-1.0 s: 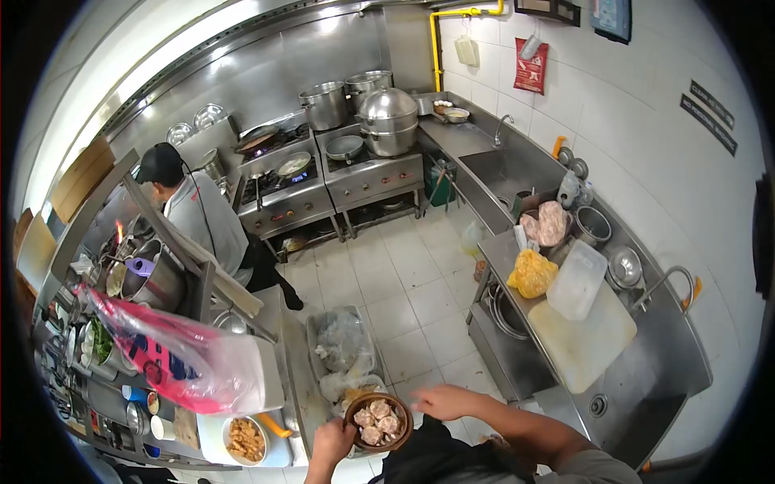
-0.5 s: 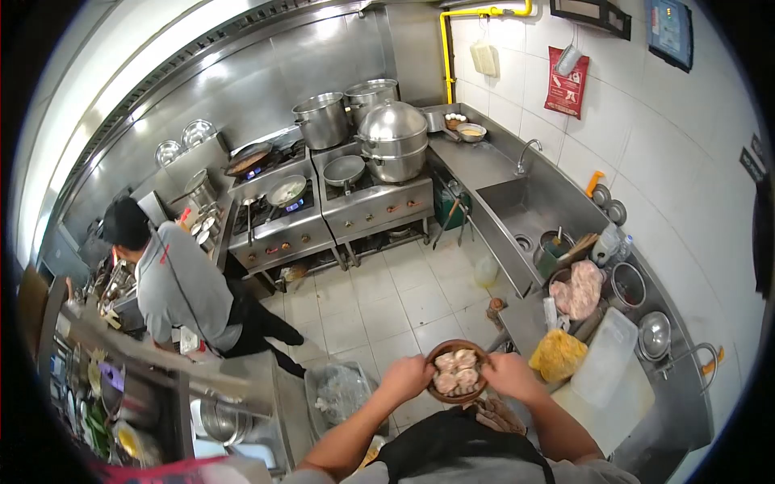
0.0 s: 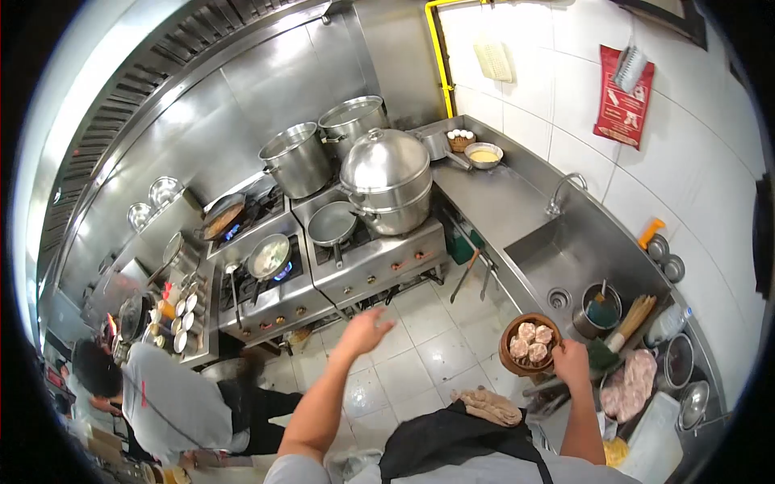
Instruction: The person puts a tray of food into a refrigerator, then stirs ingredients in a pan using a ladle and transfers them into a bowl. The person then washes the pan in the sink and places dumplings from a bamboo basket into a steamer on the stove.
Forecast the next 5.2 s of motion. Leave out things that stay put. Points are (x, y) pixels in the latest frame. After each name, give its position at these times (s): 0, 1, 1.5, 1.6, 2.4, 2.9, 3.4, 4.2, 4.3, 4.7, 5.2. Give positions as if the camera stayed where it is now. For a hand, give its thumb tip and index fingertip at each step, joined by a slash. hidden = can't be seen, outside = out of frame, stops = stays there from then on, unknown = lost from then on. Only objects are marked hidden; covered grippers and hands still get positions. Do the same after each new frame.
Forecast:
bamboo basket of dumplings: (530, 344) (514, 197) (463, 153) (452, 150) (425, 147) (390, 176) (386, 183) (381, 193) stops
domed steel steamer lid: (384, 162) (382, 140) (325, 118) stops
left hand: (393, 322)/(383, 310) (376, 118)/(374, 111) (316, 91)/(312, 91) (315, 94)/(310, 95) (367, 174)/(369, 170) (310, 151)/(307, 157) (293, 205)/(291, 212) (319, 180)/(317, 186) (321, 175)/(319, 180) (336, 166)/(334, 169) (351, 170)/(345, 175)
right hand: (558, 348)/(562, 354) (532, 193)/(536, 199) (477, 144)/(482, 148) (465, 140)/(470, 143) (436, 138)/(442, 139) (398, 161)/(402, 163) (413, 132)/(418, 136) (431, 133)/(439, 137) (432, 134)/(439, 138) (447, 163)/(453, 168) (461, 255)/(475, 257)

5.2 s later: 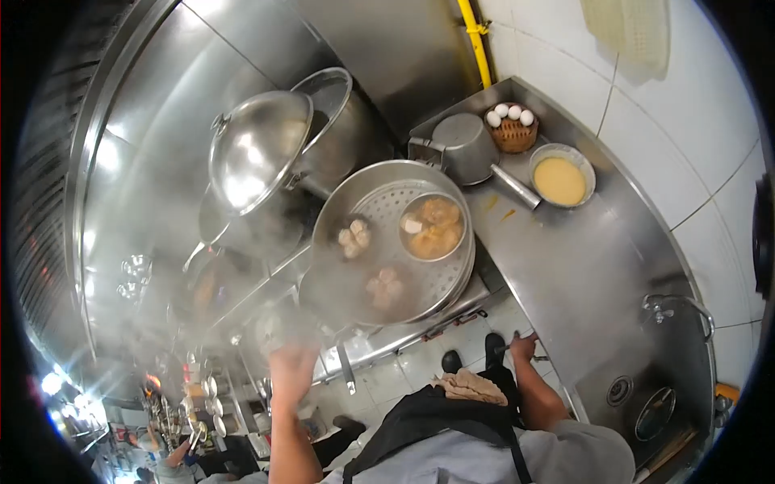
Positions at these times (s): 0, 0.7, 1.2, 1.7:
metal tongs with wooden grips: hidden (482, 371) (405, 465) (349, 220)
left hand: (313, 347)/(308, 352) (404, 424)/(400, 395) outside/(336, 471) (264, 430)/(253, 423)
right hand: (514, 333)/(532, 330) (484, 372)/(492, 357) (396, 427)/(407, 391) (322, 228)/(327, 222)

